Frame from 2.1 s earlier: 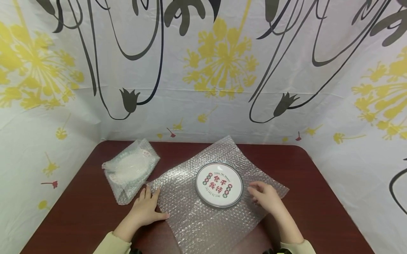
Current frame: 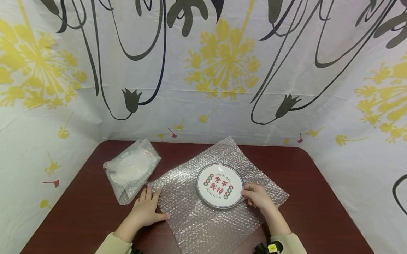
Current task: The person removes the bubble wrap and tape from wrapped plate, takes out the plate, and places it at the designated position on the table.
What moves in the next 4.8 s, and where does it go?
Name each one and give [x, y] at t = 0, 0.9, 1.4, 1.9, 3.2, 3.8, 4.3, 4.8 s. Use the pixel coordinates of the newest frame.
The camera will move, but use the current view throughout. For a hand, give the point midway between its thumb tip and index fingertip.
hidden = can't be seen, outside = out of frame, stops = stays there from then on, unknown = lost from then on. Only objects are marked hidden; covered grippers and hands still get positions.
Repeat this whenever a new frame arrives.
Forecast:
white plate with red characters: [220, 186] [226, 180] [236, 173] [248, 168] [275, 165] [288, 167] [293, 169] [295, 172]
right hand: [245, 192] [250, 189] [259, 184] [269, 180] [294, 180] [304, 184] [307, 186] [309, 189]

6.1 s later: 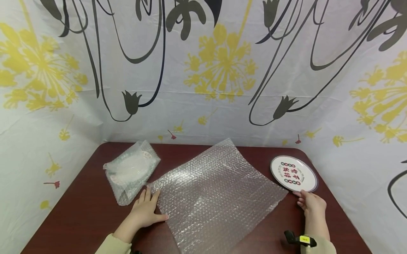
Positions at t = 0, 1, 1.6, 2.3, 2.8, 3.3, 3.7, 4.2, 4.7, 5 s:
right hand: [306, 191] [306, 191] [303, 193] [303, 194] [302, 187] [291, 178] [278, 173] [256, 171] [235, 169] [227, 168]

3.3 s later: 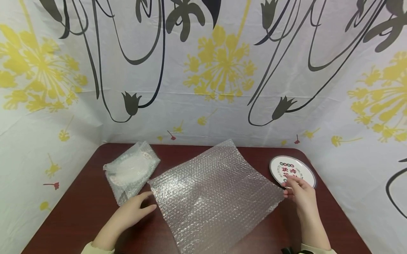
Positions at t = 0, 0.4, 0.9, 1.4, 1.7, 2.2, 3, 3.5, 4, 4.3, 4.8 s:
left hand: [158, 198] [150, 194] [131, 183] [119, 178] [113, 178] [109, 178] [103, 177] [101, 175] stops
right hand: [290, 177] [277, 172] [255, 170] [235, 168] [227, 167] [210, 165] [192, 164] [179, 163] [172, 160] [169, 159] [166, 161]

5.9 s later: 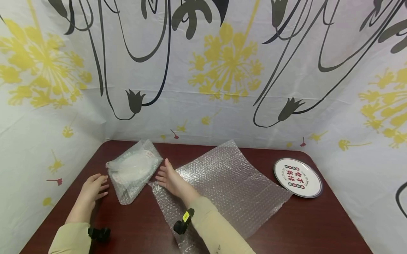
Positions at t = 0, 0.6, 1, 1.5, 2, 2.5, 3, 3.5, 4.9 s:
left hand: [104, 175] [106, 174] [108, 173] [112, 173] [113, 174] [114, 175] [114, 176] [112, 176] [110, 172]

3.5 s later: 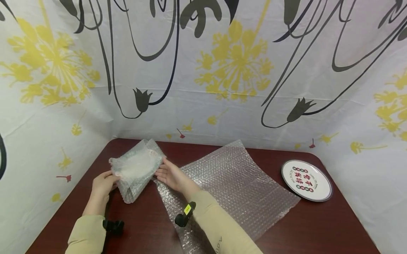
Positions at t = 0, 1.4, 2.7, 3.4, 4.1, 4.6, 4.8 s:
bubble-wrapped plate: [137, 168] [138, 164] [148, 162] [157, 163] [171, 164] [185, 167] [189, 168]
left hand: [119, 174] [117, 170] [127, 168] [135, 167] [149, 168] [162, 171] [166, 172]
right hand: [165, 163] [161, 164] [174, 164] [186, 167] [200, 173] [214, 177] [217, 178]

